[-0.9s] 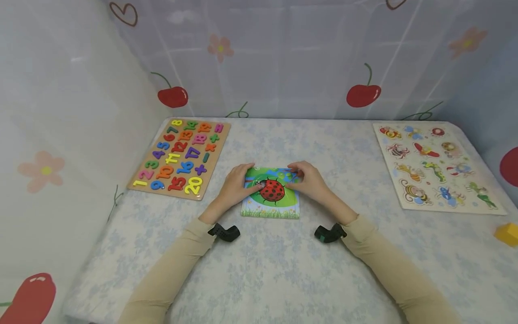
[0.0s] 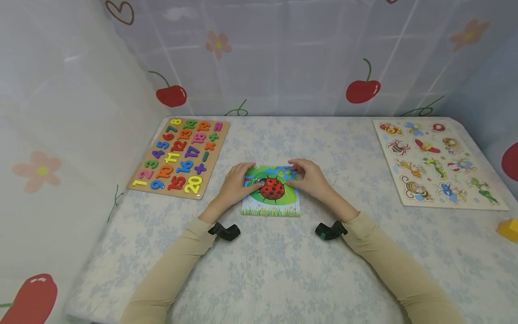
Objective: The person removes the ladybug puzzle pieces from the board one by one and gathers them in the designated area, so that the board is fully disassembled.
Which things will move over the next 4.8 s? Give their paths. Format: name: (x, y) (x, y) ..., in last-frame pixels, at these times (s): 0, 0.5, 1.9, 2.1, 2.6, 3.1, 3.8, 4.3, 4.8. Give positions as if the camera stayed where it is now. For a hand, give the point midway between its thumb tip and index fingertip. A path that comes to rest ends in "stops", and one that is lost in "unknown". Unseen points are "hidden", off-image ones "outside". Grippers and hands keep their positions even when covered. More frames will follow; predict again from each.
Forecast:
blue and green corner puzzle piece: (289, 175) (289, 175) (287, 174) (287, 174) (288, 170) (327, 165) (360, 174) stops
right hand: (289, 172) (286, 172) (287, 171) (286, 173) (290, 167) (330, 160) (362, 170) (326, 165) (283, 172)

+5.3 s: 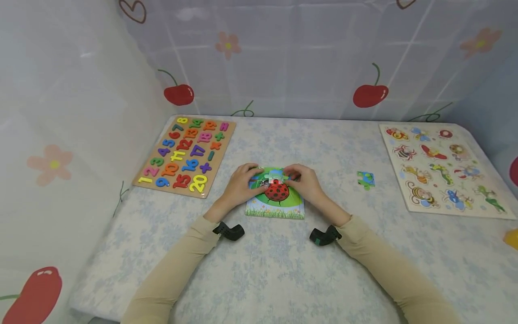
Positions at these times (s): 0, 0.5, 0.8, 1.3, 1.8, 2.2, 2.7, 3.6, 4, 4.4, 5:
blue, green and red edge puzzle piece: (276, 175) (275, 174) (276, 174) (277, 174) (311, 167) (340, 174) stops
green corner puzzle piece with ladybug eye: (261, 176) (261, 176) (261, 176) (261, 176) (261, 176) (261, 176) (261, 176) (261, 176) (261, 174) (262, 175) (289, 171)
right hand: (286, 177) (285, 176) (285, 176) (287, 175) (322, 167) (352, 172) (354, 173) (271, 173) (269, 173) (266, 168) (294, 163)

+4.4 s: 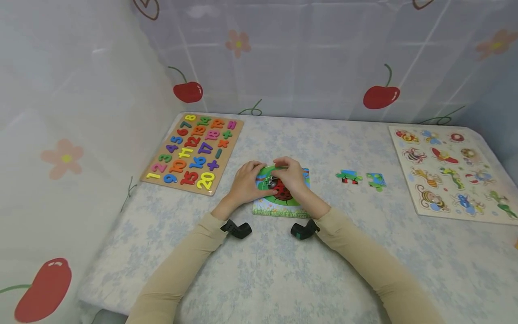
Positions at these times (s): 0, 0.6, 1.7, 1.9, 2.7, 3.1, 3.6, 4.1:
green corner puzzle piece with ladybug eye: (270, 174) (297, 171) (320, 174) stops
right hand: (274, 167) (302, 163) (326, 165) (317, 169) (304, 189) stops

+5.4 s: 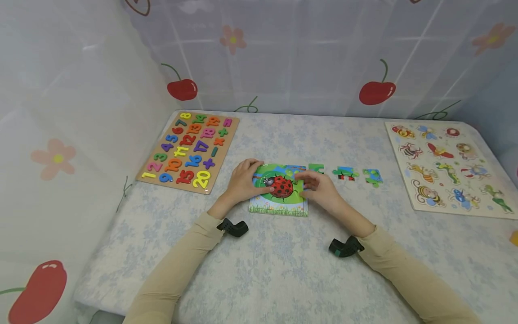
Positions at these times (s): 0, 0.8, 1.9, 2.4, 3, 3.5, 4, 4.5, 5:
red and light green edge puzzle piece: (295, 187) (295, 187) (295, 187) (317, 177) (378, 197) stops
left hand: (270, 175) (279, 186) (286, 193) (285, 193) (283, 188) (277, 182) stops
right hand: (298, 186) (296, 187) (295, 187) (322, 173) (387, 193) (378, 189) (302, 184) (282, 187) (281, 188)

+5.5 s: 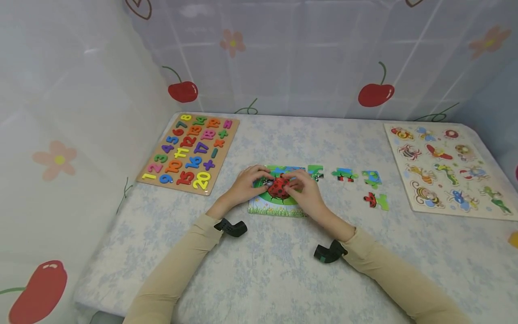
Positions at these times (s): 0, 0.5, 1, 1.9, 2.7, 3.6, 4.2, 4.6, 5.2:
red black-spotted puzzle piece: (279, 187) (313, 184) (348, 196) stops
left hand: (273, 183) (274, 184) (274, 184) (266, 173) (264, 172) (267, 178) (266, 185) unknown
right hand: (285, 183) (319, 179) (354, 189) (309, 188) (269, 189) (268, 186) (270, 183) (270, 183) (276, 177)

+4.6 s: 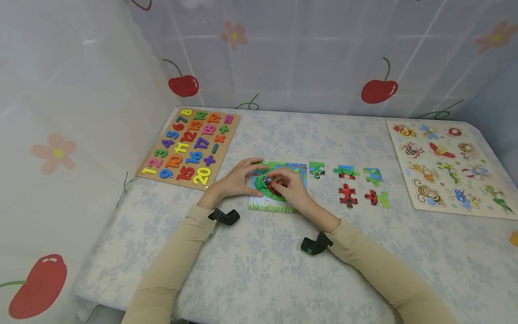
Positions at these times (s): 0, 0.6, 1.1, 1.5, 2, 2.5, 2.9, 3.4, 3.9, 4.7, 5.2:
green puzzle piece with ladybug face: (264, 183) (267, 179) (308, 179) (321, 187) stops
light green and white corner puzzle piece: (292, 208) (292, 208) (292, 208) (292, 208) (292, 208) (292, 208) (300, 202) (299, 200) (318, 202) (390, 228) (393, 225)
right hand: (271, 180) (277, 173) (313, 173) (329, 182) (327, 185) (301, 200) (301, 201) (300, 201) (324, 198) (394, 219) (333, 199)

